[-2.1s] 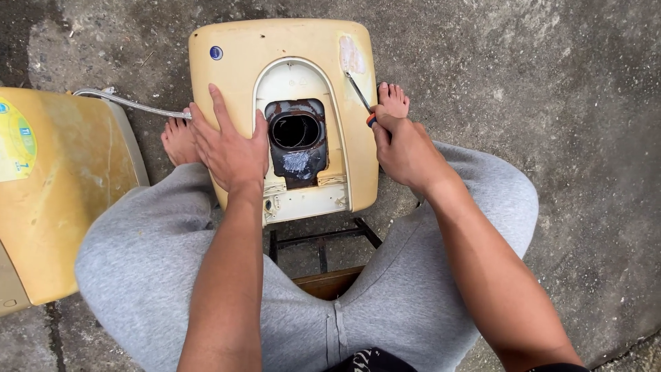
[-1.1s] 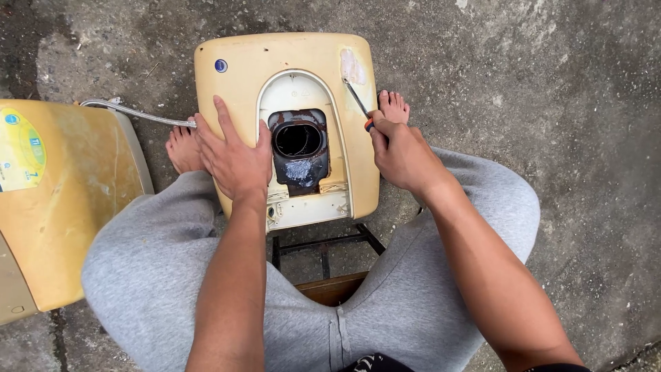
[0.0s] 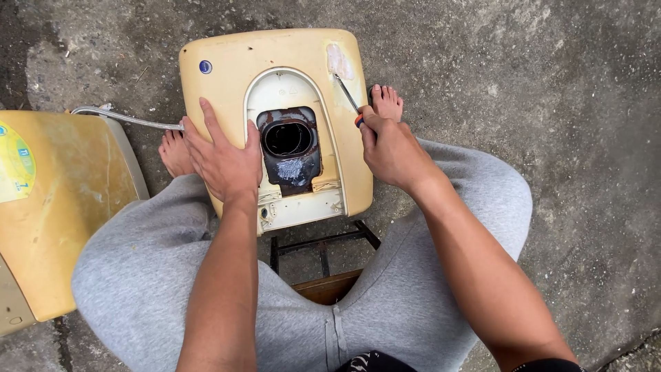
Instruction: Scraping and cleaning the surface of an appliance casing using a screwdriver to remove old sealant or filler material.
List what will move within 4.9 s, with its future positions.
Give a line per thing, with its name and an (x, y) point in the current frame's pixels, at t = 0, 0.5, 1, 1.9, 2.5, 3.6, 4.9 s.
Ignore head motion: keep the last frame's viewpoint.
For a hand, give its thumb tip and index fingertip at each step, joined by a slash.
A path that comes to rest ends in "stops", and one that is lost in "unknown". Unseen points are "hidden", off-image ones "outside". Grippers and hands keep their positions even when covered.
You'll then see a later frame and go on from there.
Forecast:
right hand: (367, 132)/(362, 121) (367, 131)/(360, 121) (367, 131)/(362, 122) (372, 131)/(368, 118) (373, 131)/(365, 137) (377, 129)/(368, 114) (375, 131)/(369, 115)

